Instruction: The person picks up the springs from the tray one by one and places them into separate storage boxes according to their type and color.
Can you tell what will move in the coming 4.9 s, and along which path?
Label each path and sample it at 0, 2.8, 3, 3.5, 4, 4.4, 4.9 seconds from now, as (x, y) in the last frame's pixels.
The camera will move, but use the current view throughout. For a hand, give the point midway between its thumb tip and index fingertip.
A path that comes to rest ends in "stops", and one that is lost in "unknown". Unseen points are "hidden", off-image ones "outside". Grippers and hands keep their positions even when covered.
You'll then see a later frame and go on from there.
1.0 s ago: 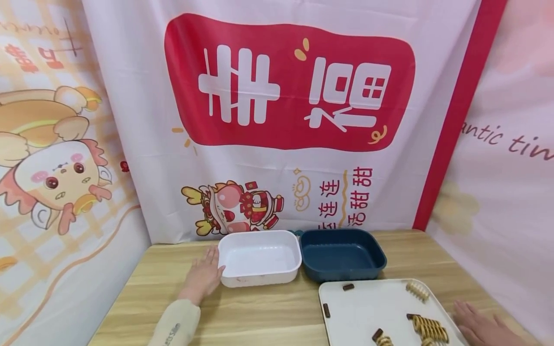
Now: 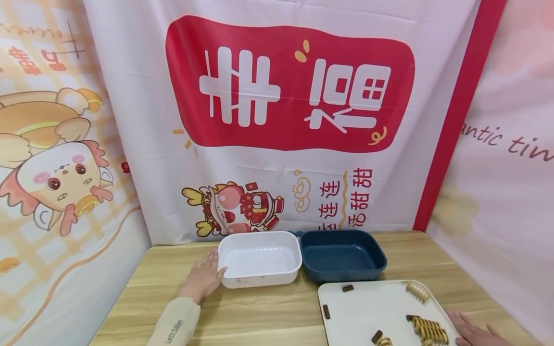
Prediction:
white tray: (390, 323) hidden (300, 318) stops
yellow spring: (417, 292) (417, 292) (417, 292) (417, 292) (340, 300) (336, 298) (335, 298)

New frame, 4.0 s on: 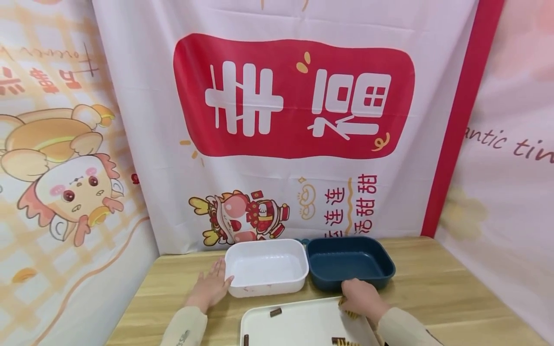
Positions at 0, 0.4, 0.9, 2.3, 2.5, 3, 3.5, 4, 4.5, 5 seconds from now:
yellow spring: (348, 308) (344, 305) (343, 305) (335, 284) (333, 277) (330, 251) (326, 263) (322, 268) (318, 273) (318, 273)
right hand: (341, 302) (340, 302) (339, 304) (324, 281) (323, 270) (323, 244) (324, 256) (318, 268) (324, 261) (344, 318)

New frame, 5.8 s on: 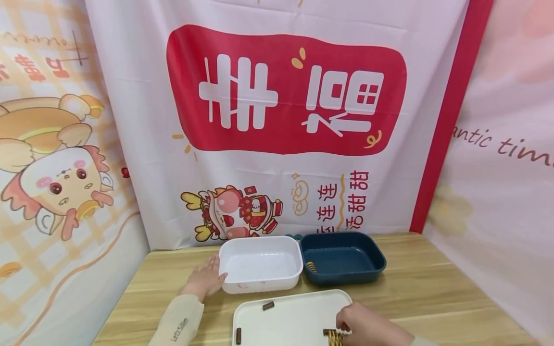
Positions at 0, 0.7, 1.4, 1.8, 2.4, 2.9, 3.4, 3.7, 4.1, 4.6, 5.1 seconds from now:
yellow spring: (338, 337) (335, 335) (331, 332) (330, 329) (330, 327) (335, 312) (331, 295) (329, 280) (328, 270) (327, 254) (327, 254)
small brown spring: (328, 332) (328, 332) (328, 312) (330, 295) stops
right hand: (336, 338) (331, 340) (332, 327) (333, 330) (332, 328) (327, 312) (322, 294) (323, 276) (320, 266) (321, 250) (321, 250)

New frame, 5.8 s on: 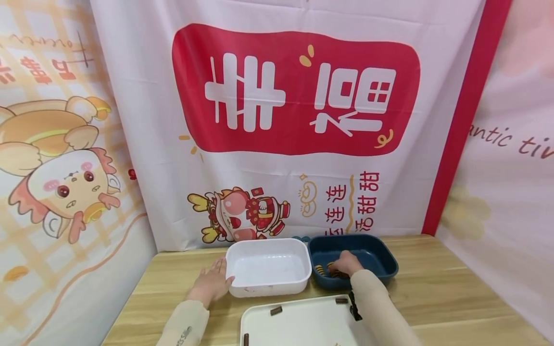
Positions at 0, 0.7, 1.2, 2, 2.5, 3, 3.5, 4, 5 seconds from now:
yellow spring: outside outside outside outside outside hidden hidden hidden (328, 340)
right hand: (329, 267) (328, 270) (333, 262) (336, 310) outside outside outside outside (330, 344)

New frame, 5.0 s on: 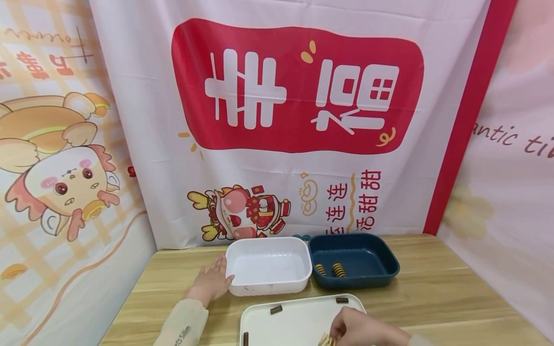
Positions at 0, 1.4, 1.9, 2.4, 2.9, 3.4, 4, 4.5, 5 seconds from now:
yellow spring: (327, 340) (336, 303) (339, 283) (341, 261) (343, 253) (353, 262) (351, 267) stops
right hand: (330, 344) (332, 301) (335, 281) (335, 258) (339, 255) (350, 266) stops

